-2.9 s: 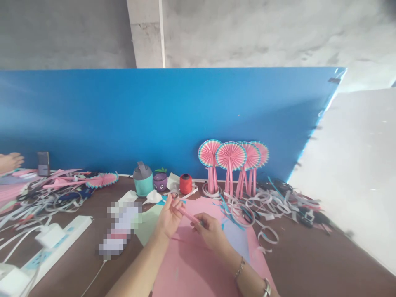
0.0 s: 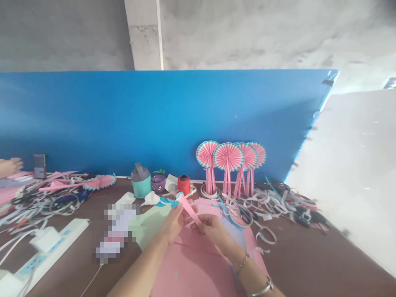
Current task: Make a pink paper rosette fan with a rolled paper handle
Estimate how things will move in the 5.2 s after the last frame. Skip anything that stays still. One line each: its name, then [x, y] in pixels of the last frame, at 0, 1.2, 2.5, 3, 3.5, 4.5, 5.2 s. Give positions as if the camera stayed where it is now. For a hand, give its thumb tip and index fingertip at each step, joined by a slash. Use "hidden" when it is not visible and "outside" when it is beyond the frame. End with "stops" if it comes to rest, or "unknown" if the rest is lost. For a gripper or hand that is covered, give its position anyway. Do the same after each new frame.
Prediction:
pleated pink paper with blue edges: [193, 214] [192, 214] [184, 205] [187, 206] [189, 209] [190, 210] [194, 211]
left hand: [183, 201]/[190, 201] [192, 212]/[191, 211] [186, 207]/[183, 211] [190, 207]/[191, 206] unknown
right hand: [194, 225]/[191, 226] [196, 217]/[192, 222] [199, 219]/[199, 208] [201, 214]/[201, 210] [199, 216]/[195, 216] [197, 219]/[197, 222] [197, 221]/[195, 228]

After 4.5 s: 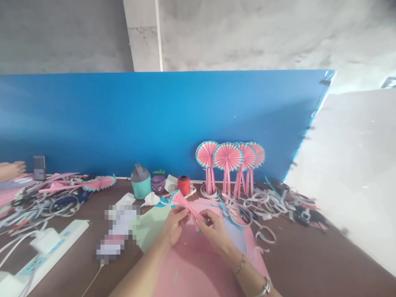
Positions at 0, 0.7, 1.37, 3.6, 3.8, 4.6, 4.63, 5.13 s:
pleated pink paper with blue edges: [190, 210] [194, 211] [190, 213] [166, 200] [165, 200] [167, 200] [167, 200] [175, 203]
left hand: [190, 210]/[186, 210] [194, 211]/[197, 213] [191, 206]/[195, 208] [167, 199]/[166, 198] [167, 200]/[166, 199] [168, 200]/[167, 198] [168, 200]/[167, 198] [175, 203]/[178, 201]
right hand: [197, 219]/[197, 222] [197, 221]/[195, 228] [201, 214]/[199, 222] [192, 181]/[194, 179] [191, 174]/[189, 173] unknown

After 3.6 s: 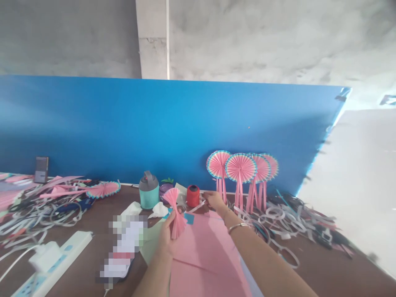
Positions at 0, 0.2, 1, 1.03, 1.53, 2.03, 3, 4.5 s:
pleated pink paper with blue edges: [176, 213] [175, 213] [177, 213] [177, 212] [187, 217] [199, 229] hidden [222, 235]
thin red thread: hidden [199, 188] hidden hidden hidden hidden [213, 220] hidden
left hand: [177, 211]/[177, 211] [178, 212]/[177, 212] [179, 213]/[177, 210] [178, 213]/[177, 210] [188, 217]/[190, 215] [200, 229]/[199, 229] unknown
right hand: [202, 191]/[202, 190] [201, 185]/[198, 183] unknown

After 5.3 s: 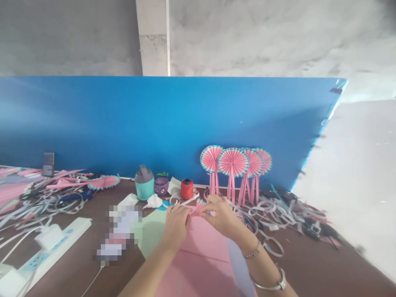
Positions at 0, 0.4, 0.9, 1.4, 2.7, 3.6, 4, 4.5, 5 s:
pleated pink paper with blue edges: [193, 212] [195, 216] [193, 211] [188, 207] [190, 206] [203, 226] [212, 233] [183, 205] [193, 214]
thin red thread: hidden hidden hidden [199, 213] [199, 210] [207, 217] [211, 221] [191, 211] hidden
left hand: [187, 215]/[192, 218] [191, 217]/[194, 220] [190, 215]/[192, 216] [187, 210]/[188, 211] [194, 209]/[193, 205] [194, 223]/[202, 227] [204, 228]/[207, 230] [183, 208]/[183, 207] [188, 217]/[195, 219]
right hand: [202, 212]/[200, 219] [207, 211]/[206, 219] [211, 213]/[210, 221] [212, 215]/[213, 228] [209, 214]/[212, 221] [205, 207]/[202, 211] [213, 211]/[213, 214] [203, 216]/[201, 224] [200, 212]/[199, 221]

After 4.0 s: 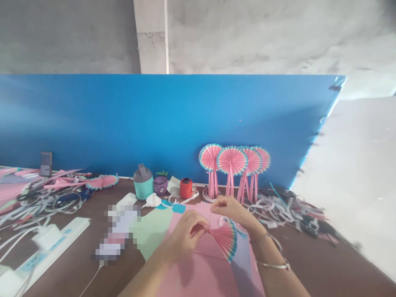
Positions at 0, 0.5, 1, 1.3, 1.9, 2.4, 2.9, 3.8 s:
pleated pink paper with blue edges: [210, 231] [182, 204] [192, 213] [205, 225] [197, 211] [182, 206] [191, 213] [207, 223]
thin red thread: [210, 219] [190, 209] hidden hidden hidden hidden hidden hidden
left hand: [203, 227]/[206, 229] [182, 207]/[182, 206] [187, 215]/[193, 217] [194, 221]/[202, 221] [194, 214]/[190, 208] [177, 210]/[179, 205] [185, 221]/[193, 213] [198, 222]/[209, 221]
right hand: [212, 210]/[211, 212] [202, 215]/[200, 223] [199, 211]/[198, 220] [204, 208]/[201, 212] [205, 213]/[206, 218] [199, 206]/[195, 210] [200, 205]/[196, 211] [208, 205]/[206, 210]

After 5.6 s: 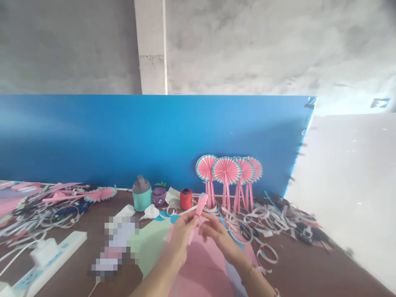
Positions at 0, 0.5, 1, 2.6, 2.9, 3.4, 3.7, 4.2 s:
pleated pink paper with blue edges: [196, 217] [185, 217] [183, 214] [190, 225] [196, 228] [204, 243] [202, 234] [185, 218]
thin red thread: hidden [193, 224] [194, 224] [196, 233] [199, 233] [207, 234] hidden hidden
left hand: [200, 216]/[202, 213] [185, 220]/[185, 219] [182, 219]/[182, 218] [186, 228]/[189, 229] [188, 232]/[195, 234] [195, 237]/[204, 246] [199, 234]/[198, 236] [186, 218]/[187, 220]
right hand: [202, 225]/[196, 214] [203, 233]/[207, 248] [206, 233]/[202, 238] unknown

